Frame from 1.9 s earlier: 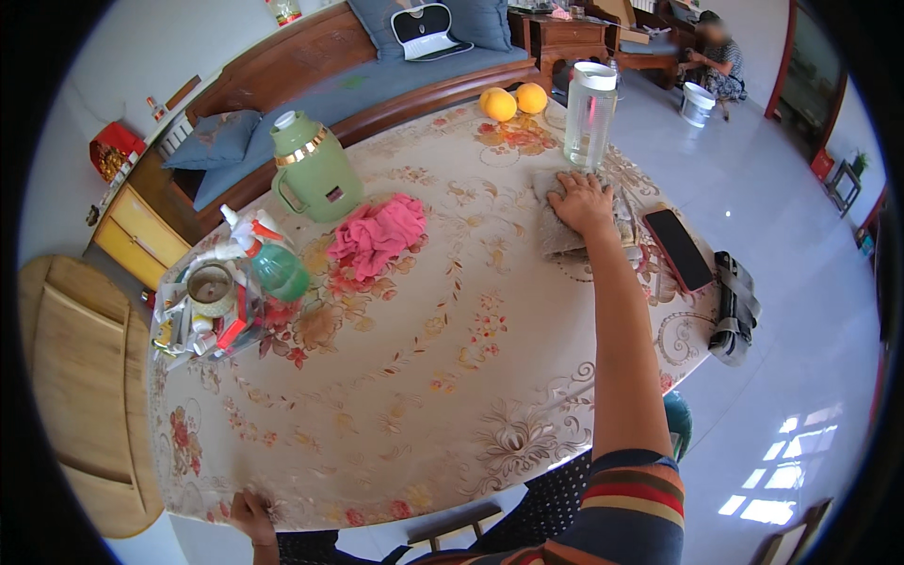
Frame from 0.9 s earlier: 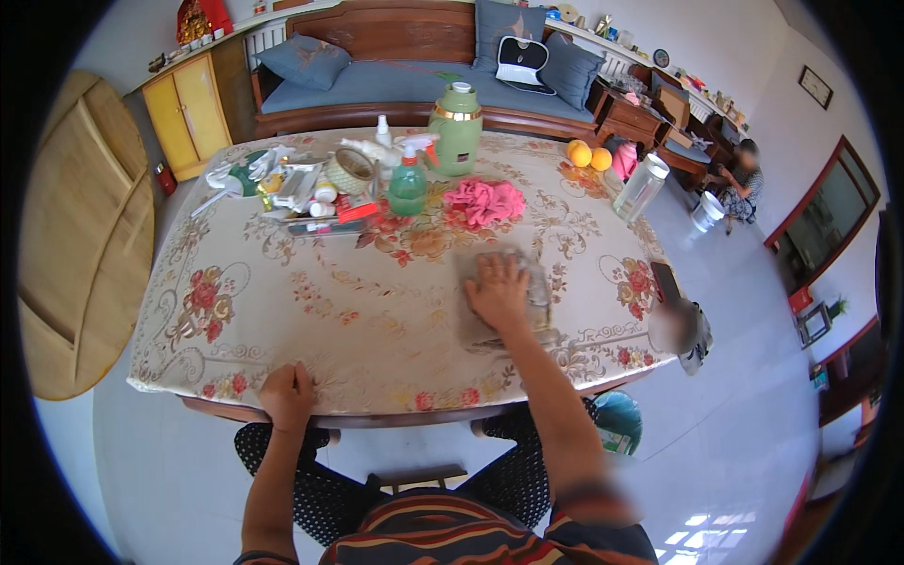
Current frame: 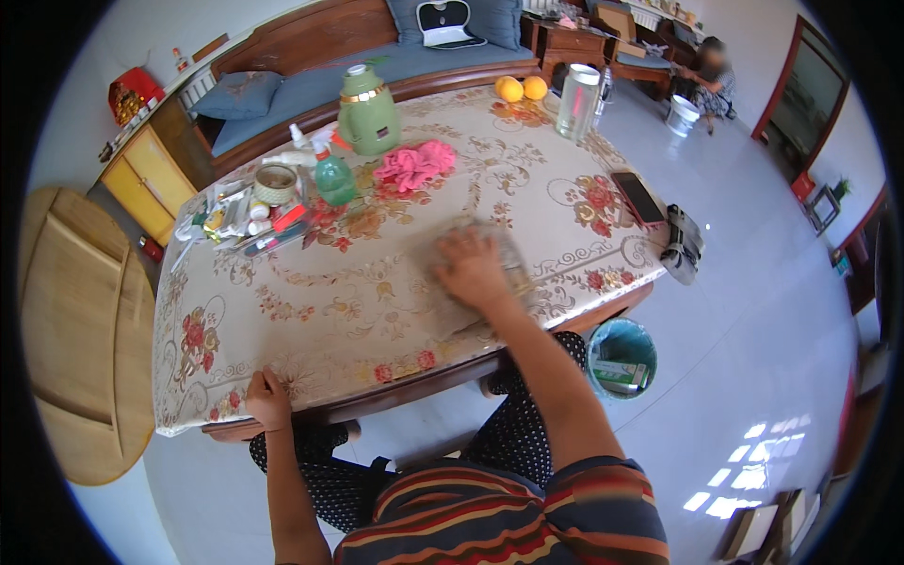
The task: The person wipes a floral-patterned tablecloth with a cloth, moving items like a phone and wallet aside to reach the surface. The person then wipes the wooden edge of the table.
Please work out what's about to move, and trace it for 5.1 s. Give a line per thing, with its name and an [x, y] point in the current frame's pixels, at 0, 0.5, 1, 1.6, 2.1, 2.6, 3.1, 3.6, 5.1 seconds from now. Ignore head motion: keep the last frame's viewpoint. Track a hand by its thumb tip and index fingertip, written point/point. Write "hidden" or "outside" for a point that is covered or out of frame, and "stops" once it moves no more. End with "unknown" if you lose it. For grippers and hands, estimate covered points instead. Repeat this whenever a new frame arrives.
grey-brown wiping cloth: [480, 274] [601, 255] [420, 326] [322, 361] [405, 324] [419, 268] [344, 278] [254, 300] [188, 399]
left hand: [264, 368]/[269, 387] [267, 370]/[272, 389] [276, 371]/[280, 389] [303, 344]/[292, 332] [454, 317]/[439, 283] [447, 244]/[437, 221] [364, 252]/[354, 232] [264, 277]/[256, 263] [179, 378]/[168, 382]
right hand: [437, 269]/[441, 243] [580, 238]/[594, 220] [379, 330]/[381, 295] [364, 316]/[358, 300] [532, 278]/[533, 293] [535, 288]/[538, 306] [547, 285]/[549, 304] [553, 274]/[558, 289] [548, 274]/[551, 287]

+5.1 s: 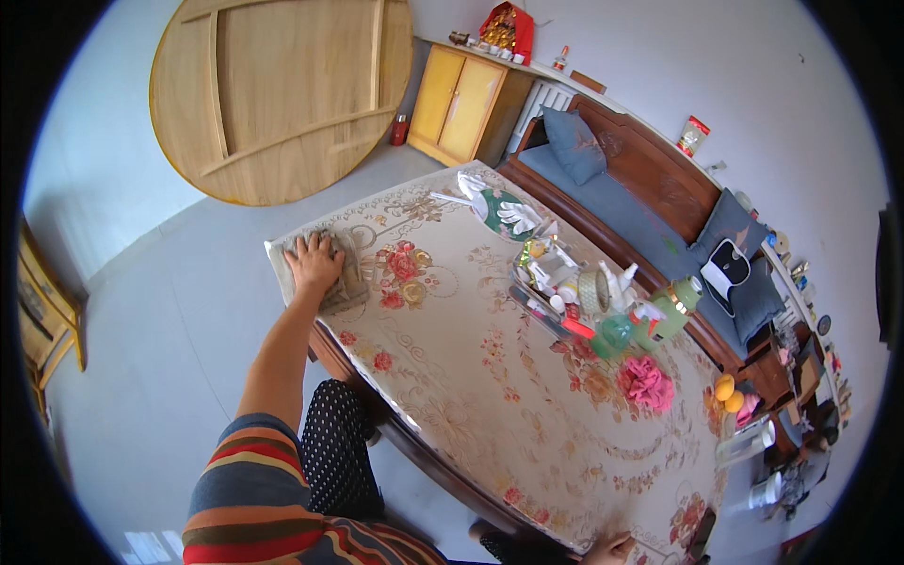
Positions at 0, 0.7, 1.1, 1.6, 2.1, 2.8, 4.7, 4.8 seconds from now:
grey-brown wiping cloth: [323, 270] [515, 455] [553, 471] [446, 301] [312, 246] [416, 329] [535, 474] [540, 480]
left hand: [342, 254]/[327, 238] [552, 470]/[556, 435] [576, 488]/[590, 464] [474, 301]/[472, 279] [333, 228]/[323, 213] [449, 328]/[440, 298] [570, 473]/[572, 441] [575, 475]/[576, 444]

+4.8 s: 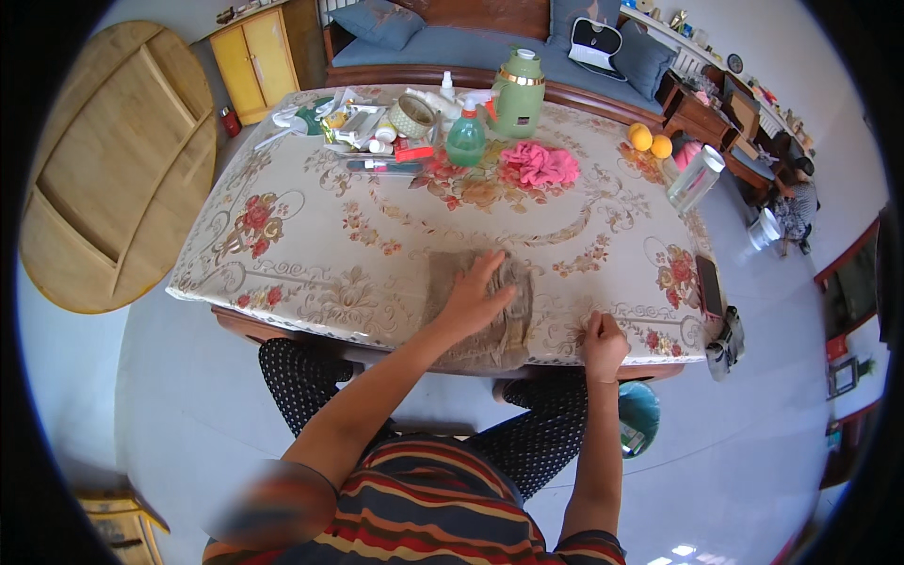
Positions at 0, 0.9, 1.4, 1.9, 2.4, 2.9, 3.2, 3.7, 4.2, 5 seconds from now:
grey-brown wiping cloth: [479, 311] [397, 262] [472, 237] [626, 243] [651, 240] [668, 310] [673, 336] [572, 332] [511, 324] [504, 252]
left hand: [507, 287]/[494, 257] [352, 286]/[347, 307] [339, 280]/[335, 301] [330, 281]/[324, 304] [333, 280]/[326, 303] [343, 277]/[333, 294] [351, 277]/[343, 294] [356, 278]/[349, 295] [284, 302]/[288, 320] [282, 371]/[279, 385]
right hand: [599, 312]/[597, 328] [339, 271]/[338, 243] [434, 220]/[441, 198] [609, 214]/[617, 203] [640, 210]/[651, 204] [658, 280]/[671, 270] [672, 308]/[686, 306] [546, 305]/[567, 289] [485, 308]/[497, 282] [477, 227]/[496, 210]

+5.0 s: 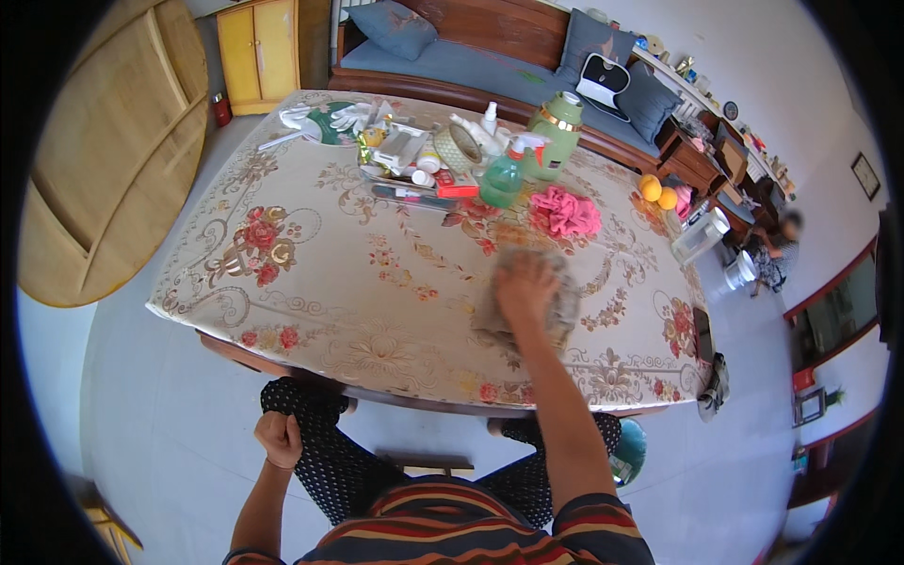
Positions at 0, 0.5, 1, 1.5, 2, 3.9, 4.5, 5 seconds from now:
grey-brown wiping cloth: [527, 298] [326, 326] [576, 290] [670, 371] [535, 378] [665, 365] [589, 283] [418, 311]
right hand: [502, 270]/[522, 254] [280, 324]/[277, 293] [550, 261]/[561, 247] [667, 354]/[678, 348] [512, 369]/[514, 350] [655, 351]/[658, 335] [563, 258]/[571, 242] [363, 298]/[367, 269]

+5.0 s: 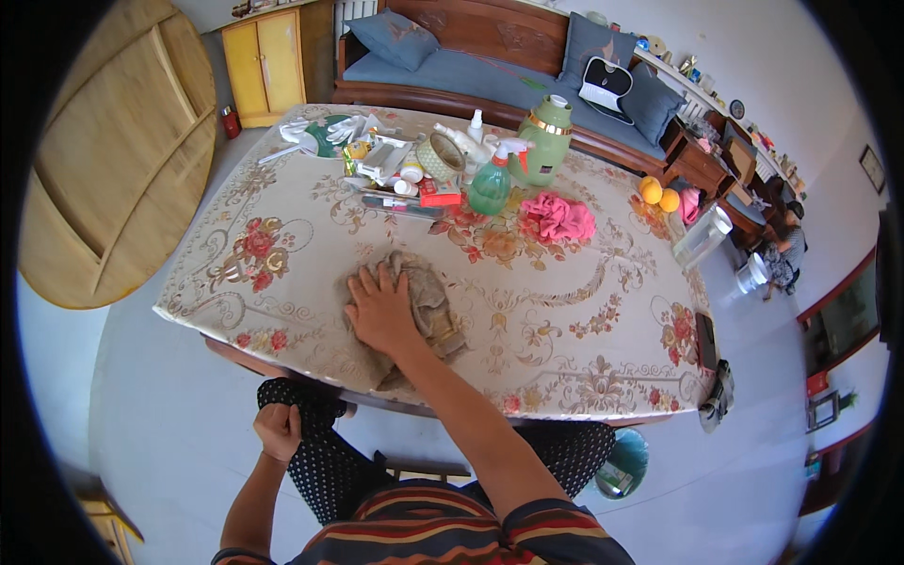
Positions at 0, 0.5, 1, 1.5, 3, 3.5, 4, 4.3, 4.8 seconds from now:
grey-brown wiping cloth: [404, 318] [397, 337] [433, 333] [499, 350] [203, 258] [233, 306] [500, 364] [507, 357] [287, 254]
left hand: [291, 406]/[287, 422] [318, 364]/[314, 364] [464, 318]/[444, 284] [543, 363]/[546, 334] [207, 236]/[198, 228] [254, 282]/[237, 266] [543, 384]/[545, 350] [535, 368]/[542, 342] [303, 239]/[296, 222]
right hand: [352, 304]/[357, 276] [524, 335]/[531, 315] [642, 372]/[647, 365] [642, 370]/[642, 369] [654, 369]/[653, 367] [643, 367]/[642, 364] [634, 365]/[633, 361] [637, 365]/[637, 364] [645, 366]/[646, 365]

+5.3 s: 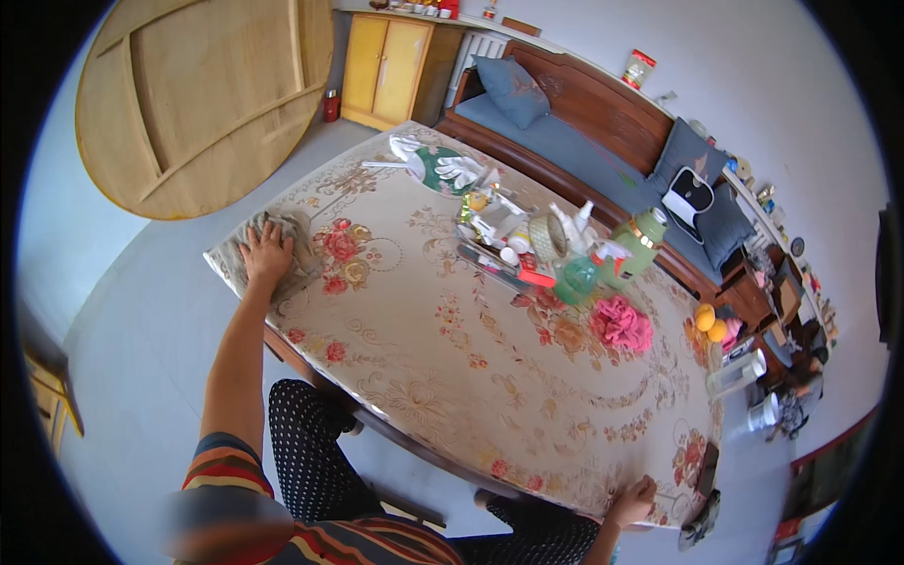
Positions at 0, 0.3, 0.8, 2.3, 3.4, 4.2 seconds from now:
grey-brown wiping cloth: [268, 256] [397, 292] [568, 440] [516, 364] [676, 463] [493, 437]
left hand: [290, 240]/[277, 225] [427, 290]/[416, 263] [595, 446]/[600, 418] [326, 307]/[320, 325] [296, 284]/[286, 292] [335, 303]/[325, 319]
right hand: [647, 477]/[646, 477] [641, 477]/[640, 476] [636, 472]/[643, 467] [490, 346]/[501, 323] [673, 442]/[685, 434] [450, 420]/[472, 392]

